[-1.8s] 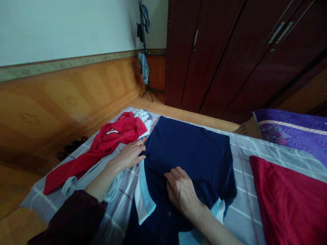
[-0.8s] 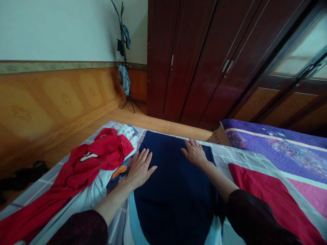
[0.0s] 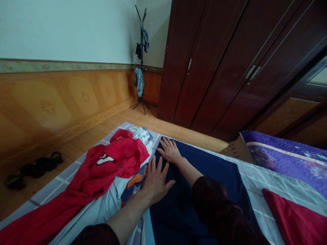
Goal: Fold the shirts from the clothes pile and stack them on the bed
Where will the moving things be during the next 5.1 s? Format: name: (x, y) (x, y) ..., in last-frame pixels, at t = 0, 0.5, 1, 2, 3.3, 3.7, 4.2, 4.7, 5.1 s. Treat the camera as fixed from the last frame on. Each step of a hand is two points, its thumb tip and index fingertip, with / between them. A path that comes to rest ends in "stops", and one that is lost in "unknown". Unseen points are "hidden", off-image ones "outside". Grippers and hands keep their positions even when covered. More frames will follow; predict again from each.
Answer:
navy polo shirt with light blue and white cuffs: (185, 201) (185, 201) (185, 201) (185, 201) (183, 217) (187, 214) (188, 218) (185, 218) (182, 220)
left hand: (174, 181)/(169, 162) (173, 181)/(168, 163) (172, 181)/(168, 163) outside outside unknown
right hand: (159, 147)/(162, 139) (187, 154)/(191, 146) (229, 182)/(235, 171) unknown

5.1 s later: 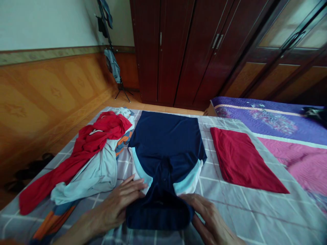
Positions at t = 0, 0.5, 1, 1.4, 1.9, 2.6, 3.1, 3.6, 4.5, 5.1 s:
navy polo shirt with light blue and white cuffs: (166, 162) (169, 139) (169, 133) (170, 134) (168, 160) (168, 160) (169, 157) stops
left hand: (133, 204)/(148, 194) (156, 131)/(157, 132) (152, 125)/(149, 124) (140, 141)/(135, 145) (142, 147)/(141, 150) (154, 134)/(155, 137) (160, 132)/(156, 140) (162, 134)/(157, 140) (154, 134)/(152, 134) (157, 138)/(151, 142)
right hand: (195, 214)/(182, 201) (190, 134)/(189, 140) (190, 128)/(191, 129) (207, 149)/(208, 151) (204, 155)/(202, 157) (188, 137)/(186, 140) (185, 137)/(183, 139) (184, 138)/(183, 139) (187, 136)/(184, 134) (187, 138)/(187, 142)

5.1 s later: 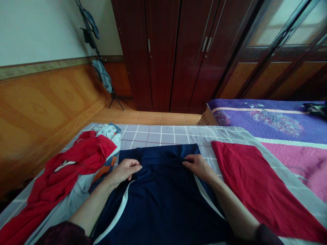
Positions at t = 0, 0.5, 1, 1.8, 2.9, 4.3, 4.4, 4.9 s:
navy polo shirt with light blue and white cuffs: (162, 192) (162, 193) (160, 196) (156, 193) (169, 203) (164, 197) stops
left hand: (145, 167)/(138, 171) (142, 162)/(141, 160) (149, 164)/(143, 172) (139, 163)/(136, 169) (177, 155)/(176, 157) (207, 197)/(208, 177) (195, 182)/(197, 165) (149, 155)/(142, 163)
right hand: (183, 162)/(185, 166) (189, 164)/(181, 159) (175, 159)/(180, 164) (180, 161)/(182, 154) (235, 242)/(232, 243) (226, 243)/(217, 221) (223, 243)/(216, 222) outside/(110, 236)

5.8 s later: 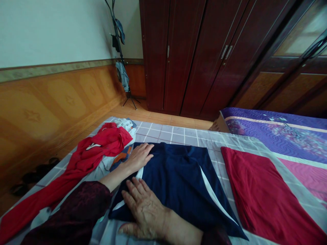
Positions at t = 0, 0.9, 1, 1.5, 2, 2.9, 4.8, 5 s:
navy polo shirt with light blue and white cuffs: (175, 185) (175, 185) (175, 185) (175, 185) (175, 185) (175, 185) (156, 180) (146, 182)
left hand: (153, 155)/(155, 147) (145, 204)/(149, 181) (145, 208)/(150, 183) (158, 201)/(162, 176) (162, 172)/(160, 154) (152, 160)/(147, 146) (125, 184)/(131, 173) (121, 177)/(127, 170)
right hand: (120, 235)/(122, 193) (183, 213)/(184, 189) (183, 213)/(184, 189) (188, 205)/(190, 182) (182, 168)/(188, 154) (186, 161)/(190, 151) unknown

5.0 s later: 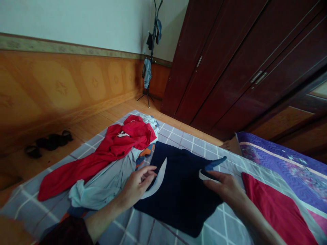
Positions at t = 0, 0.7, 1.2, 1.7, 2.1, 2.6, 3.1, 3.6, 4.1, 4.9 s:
navy polo shirt with light blue and white cuffs: (179, 187) (168, 178) (169, 181) (171, 185) (180, 194) (187, 203) (182, 199) stops
left hand: (154, 174)/(157, 168) (151, 180)/(153, 166) (147, 189)/(154, 169) (146, 199)/(151, 180) (158, 224)/(165, 205) (162, 164)/(161, 160) (156, 153)/(156, 154) (160, 158)/(158, 154) (155, 156)/(157, 155) (202, 201)/(209, 181)
right hand: (204, 181)/(197, 177) (170, 214)/(162, 205) (191, 225)/(178, 209) (192, 233)/(186, 219) (220, 235)/(212, 233) (196, 244)/(185, 237) (173, 242)/(169, 224) outside/(159, 240) outside outside/(163, 237)

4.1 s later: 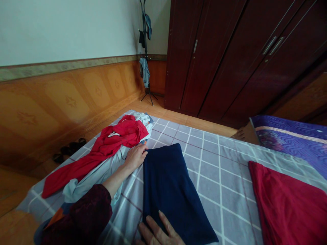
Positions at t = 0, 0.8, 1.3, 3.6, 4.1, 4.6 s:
left hand: (146, 152)/(148, 151) (191, 194)/(198, 172) (184, 175)/(183, 155) (150, 208)/(160, 182) (165, 152)/(166, 146) (164, 153)/(162, 153)
right hand: outside/(135, 240) (144, 243)/(141, 231) (143, 242)/(141, 230) unknown

